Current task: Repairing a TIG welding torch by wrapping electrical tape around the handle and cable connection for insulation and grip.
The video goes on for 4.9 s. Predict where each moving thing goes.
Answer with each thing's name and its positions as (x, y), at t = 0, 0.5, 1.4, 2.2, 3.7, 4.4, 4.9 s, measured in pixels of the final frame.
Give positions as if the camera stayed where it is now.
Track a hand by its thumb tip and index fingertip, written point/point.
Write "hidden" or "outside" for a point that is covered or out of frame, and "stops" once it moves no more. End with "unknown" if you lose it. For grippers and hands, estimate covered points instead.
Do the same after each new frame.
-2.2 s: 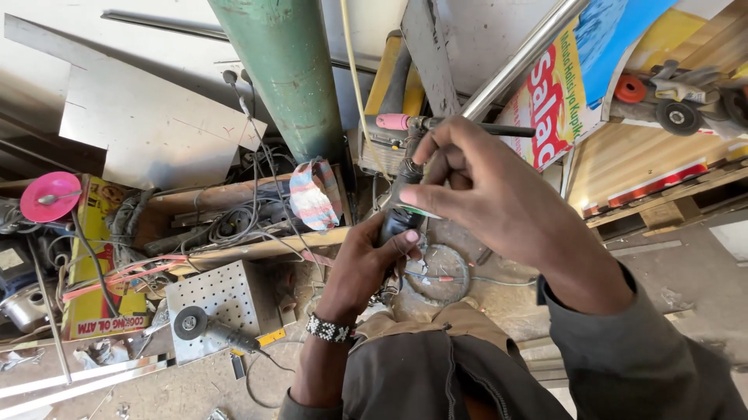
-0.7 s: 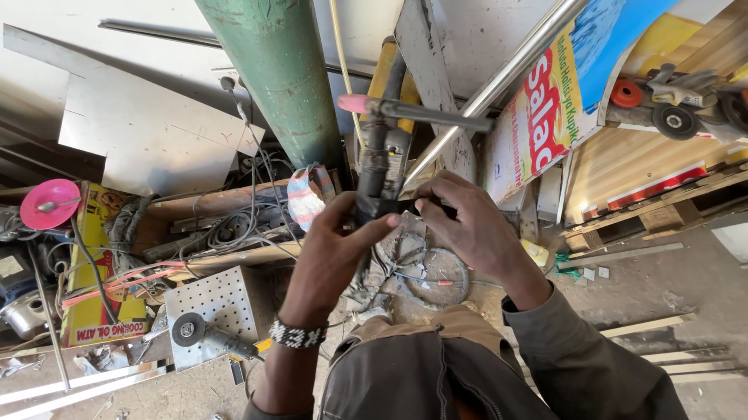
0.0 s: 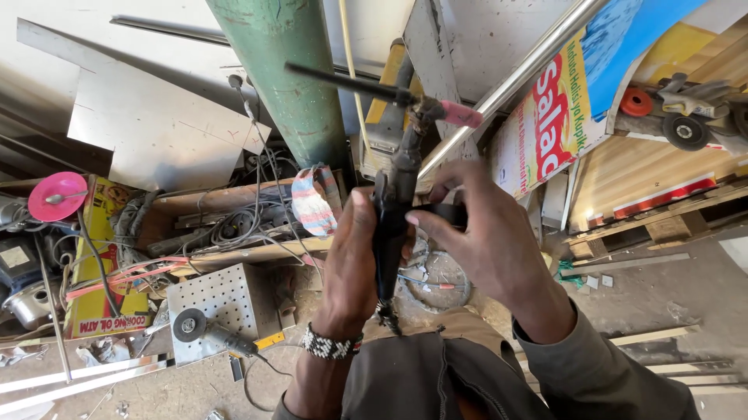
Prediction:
TIG welding torch with pink nozzle: (397, 196) (416, 201) (393, 215) (441, 245) (350, 183) (399, 198) (383, 196)
roll of black electrical tape: (446, 216) (460, 221) (421, 221) (393, 223) (429, 239) (359, 204) (331, 206)
left hand: (357, 195)/(402, 209) (398, 205)/(422, 234) (369, 235)/(393, 250) (430, 282)/(423, 263) (354, 224)/(342, 205) (389, 240)/(362, 239) (377, 242)/(358, 209)
right hand: (411, 221)/(440, 185) (436, 223)/(427, 199) (411, 230)/(394, 214) (424, 233)/(403, 231) (417, 244)/(430, 224) (381, 214)/(366, 204) (411, 235)/(401, 204)

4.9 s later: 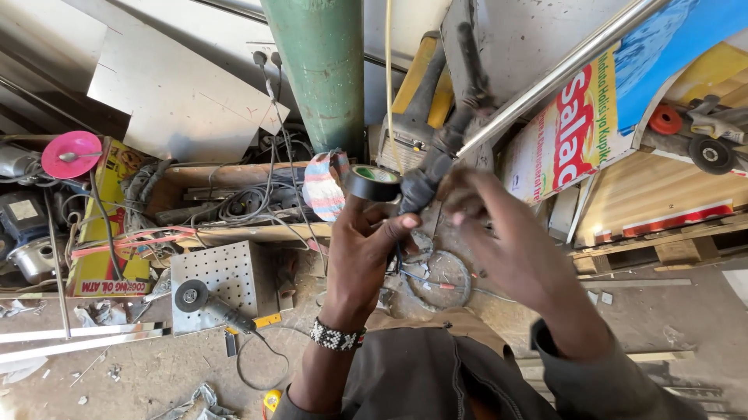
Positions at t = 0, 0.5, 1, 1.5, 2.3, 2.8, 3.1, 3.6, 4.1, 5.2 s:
TIG welding torch with pink nozzle: (428, 177) (451, 163) (392, 164) (434, 182) (436, 183) (434, 157) (390, 158) (445, 173) (454, 190) (415, 155)
roll of black electrical tape: (374, 182) (385, 196) (413, 227) (473, 203) (395, 184) (388, 202) (432, 228) (468, 193) (405, 194) (493, 215)
left hand: (420, 221)/(398, 189) (421, 236)/(411, 241) (390, 207)/(384, 188) (427, 230)/(419, 224) (429, 229)/(409, 196) (415, 232)/(416, 205) (390, 211)/(369, 184) (419, 217)/(416, 203) (427, 236)/(424, 219) (401, 207)/(395, 181)
right hand: (452, 219)/(443, 188) (386, 223)/(377, 178) (416, 284)/(422, 220) (453, 215)/(462, 206) (494, 188)/(481, 173) (394, 229)/(386, 184) (427, 260)/(426, 216) (432, 186)/(442, 192) (426, 211)/(424, 173) (485, 239)/(495, 209)

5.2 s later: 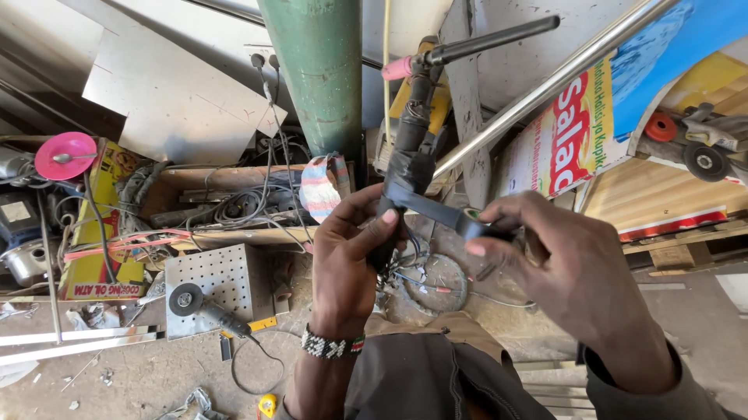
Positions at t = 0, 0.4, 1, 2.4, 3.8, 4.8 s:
TIG welding torch with pink nozzle: (409, 163) (453, 182) (463, 209) (435, 179) (365, 189) (444, 212)
roll of black electrical tape: (487, 225) (477, 197) (428, 192) (467, 191) (427, 212) (406, 199)
left hand: (395, 216)/(389, 189) (419, 237)/(425, 222) (436, 264)/(445, 218) (409, 232)/(413, 197) (390, 209)/(355, 194) (434, 255)/(420, 232)
right hand: (479, 250)/(489, 218) (446, 202)/(439, 188) (464, 216)/(474, 182) (449, 201)/(440, 204) (424, 220)/(421, 212) (432, 216)/(414, 213)

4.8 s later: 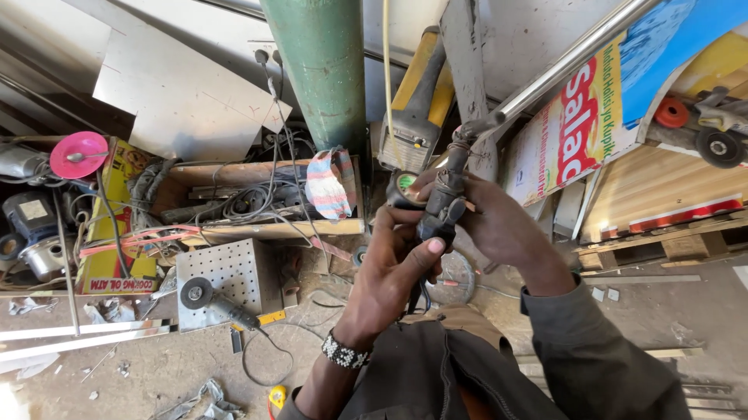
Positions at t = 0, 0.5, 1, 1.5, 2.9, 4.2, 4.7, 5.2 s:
TIG welding torch with pink nozzle: (444, 201) (409, 194) (418, 157) (419, 178) (424, 188) (439, 219) (410, 196) (425, 163)
roll of black electrical tape: (406, 188) (374, 186) (423, 193) (496, 209) (456, 209) (401, 214) (376, 201) (388, 208)
left hand: (434, 243)/(421, 221) (429, 223)/(420, 221) (426, 227)/(409, 212) (417, 207)/(405, 215) (425, 195)/(424, 205) (445, 249)/(418, 237) (431, 239)/(427, 215) (430, 248)/(423, 218)
right hand: (432, 205)/(415, 203) (481, 201)/(461, 204) (427, 218)/(422, 171) (472, 205)/(487, 205) (436, 210)/(444, 201) (417, 218)/(406, 209) (393, 227)/(391, 170) (394, 235)/(385, 191)

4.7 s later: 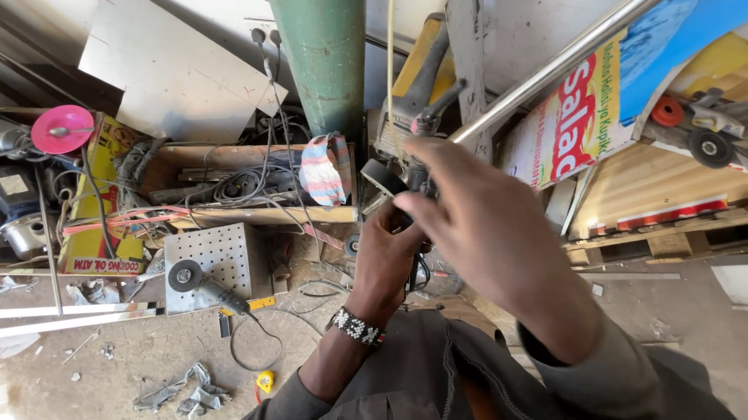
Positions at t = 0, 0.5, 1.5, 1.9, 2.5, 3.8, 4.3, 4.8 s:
TIG welding torch with pink nozzle: (418, 175) (433, 143) (449, 182) (437, 178) (445, 141) (436, 158) (420, 123) (434, 142)
roll of black electrical tape: (383, 178) (396, 186) (421, 167) (397, 170) (397, 183) (398, 149) (424, 161) (481, 149)
left hand: (439, 219)/(434, 196) (434, 230)/(428, 200) (437, 224)/(432, 203) (442, 218)/(431, 188) (424, 210)/(419, 182) (441, 203)/(442, 175) (422, 188)/(414, 156) (411, 173)/(421, 153)
right hand: (404, 201)/(403, 144) (400, 214)/(393, 169) (449, 189)/(446, 200) (441, 196)/(421, 161) (397, 209)/(387, 155) (475, 205)/(487, 190) (433, 183)/(425, 138) (458, 156)/(449, 149)

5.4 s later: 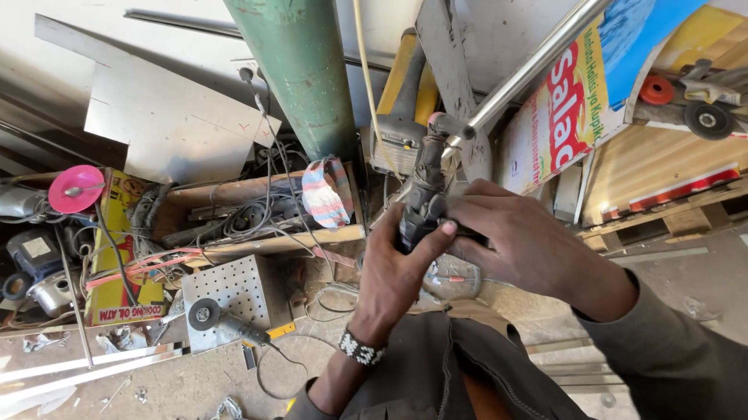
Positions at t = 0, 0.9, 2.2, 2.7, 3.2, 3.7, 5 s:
TIG welding torch with pink nozzle: (423, 196) (348, 184) (409, 189) (400, 211) (404, 226) (420, 209) (430, 186)
roll of black electrical tape: (470, 231) (571, 131) hidden hidden hidden hidden (421, 113)
left hand: (462, 227)/(436, 218) (357, 202)/(388, 210) (396, 171)/(434, 168) (362, 169)/(410, 150) (376, 185)/(408, 179) (388, 198)/(441, 195) (450, 223)/(449, 207)
right hand: (449, 244)/(449, 230) (552, 139)/(546, 128) (410, 286)/(401, 271) (395, 305)/(420, 314) (400, 307)/(425, 324) (415, 287)/(438, 306) (438, 121)/(415, 115)

